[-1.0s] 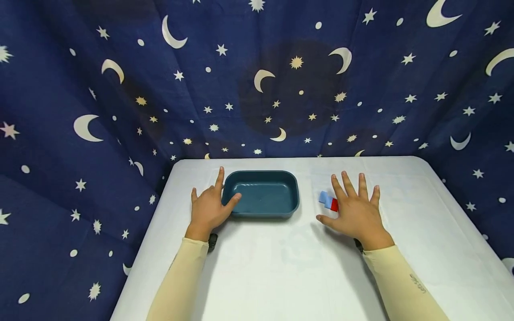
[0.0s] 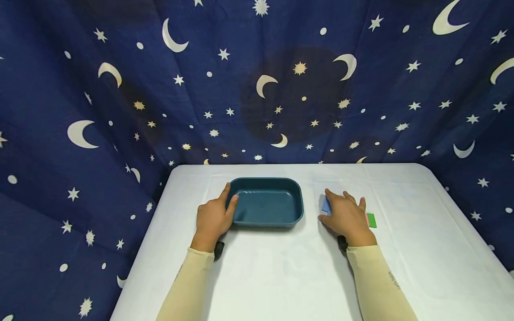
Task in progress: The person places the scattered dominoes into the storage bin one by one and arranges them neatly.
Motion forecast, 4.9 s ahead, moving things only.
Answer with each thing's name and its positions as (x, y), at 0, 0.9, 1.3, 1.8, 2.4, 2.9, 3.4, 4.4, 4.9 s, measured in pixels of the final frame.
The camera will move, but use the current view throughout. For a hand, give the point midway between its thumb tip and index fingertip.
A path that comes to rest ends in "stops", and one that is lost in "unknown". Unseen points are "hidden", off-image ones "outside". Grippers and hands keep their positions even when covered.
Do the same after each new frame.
light blue domino: (325, 204) (323, 206) (322, 206) (321, 206) (321, 198) (301, 184) (267, 174) (240, 201) (240, 201)
right hand: (332, 204) (332, 207) (332, 208) (331, 208) (331, 198) (311, 184) (276, 175) (245, 199) (245, 199)

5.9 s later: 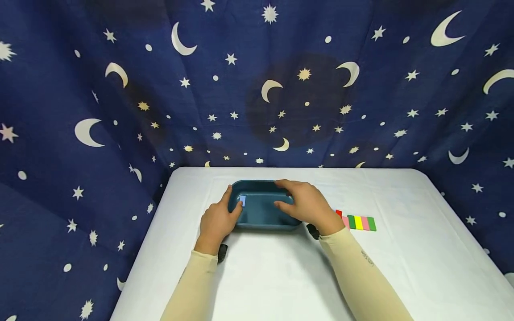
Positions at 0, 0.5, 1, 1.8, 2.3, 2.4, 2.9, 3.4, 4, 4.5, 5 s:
right hand: (283, 194) (315, 193) (335, 194) (340, 209) (343, 213) (343, 212) (343, 213) (343, 213) (343, 213) (343, 216) (343, 218)

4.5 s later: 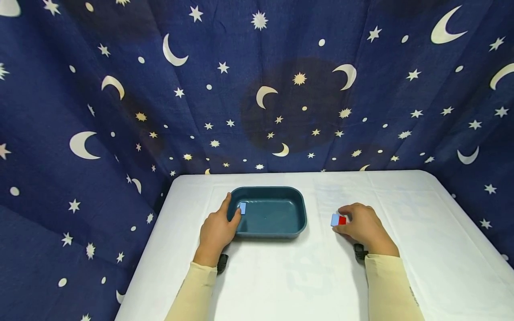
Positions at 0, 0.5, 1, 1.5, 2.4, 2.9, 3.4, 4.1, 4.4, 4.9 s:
light blue domino: (335, 219) (334, 220) (333, 217) (331, 215) (312, 198) (292, 194) (257, 179) (245, 206) stops
right hand: (345, 221) (345, 224) (343, 222) (342, 219) (322, 201) (301, 196) (265, 181) (256, 207) stops

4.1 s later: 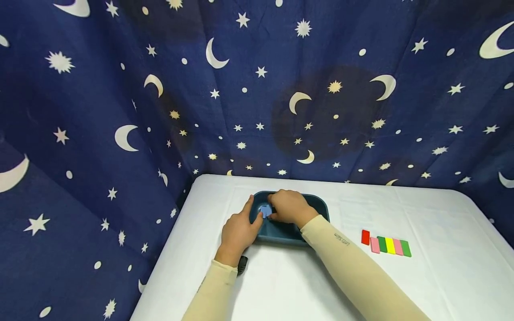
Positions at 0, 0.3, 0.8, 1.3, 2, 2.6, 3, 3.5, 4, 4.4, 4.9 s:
right hand: (279, 214) (279, 217) (278, 218) (278, 219) (296, 212) (349, 239) (363, 241) (390, 245) (397, 248) stops

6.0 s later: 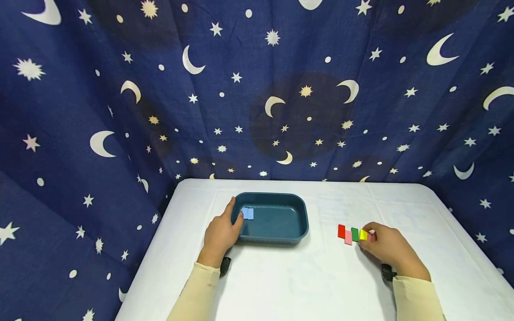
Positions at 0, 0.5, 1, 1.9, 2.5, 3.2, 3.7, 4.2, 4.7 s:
yellow domino: (363, 235) (363, 233) (361, 230) (325, 214) (293, 187) (262, 190) (254, 205) (256, 210) (255, 212)
right hand: (371, 238) (371, 237) (369, 233) (333, 217) (300, 189) (269, 193) (261, 208) (263, 213) (262, 215)

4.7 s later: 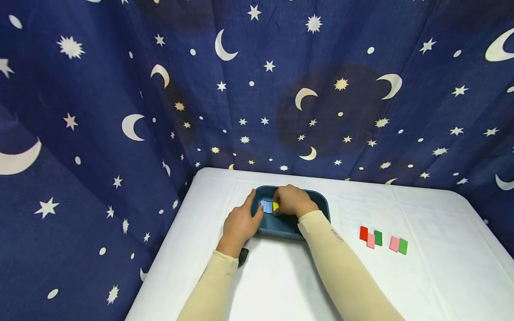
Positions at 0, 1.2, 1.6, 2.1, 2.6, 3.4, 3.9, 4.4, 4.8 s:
right hand: (282, 210) (287, 204) (301, 200) (330, 208) (352, 214) (361, 216) (367, 225) (372, 236) (378, 238)

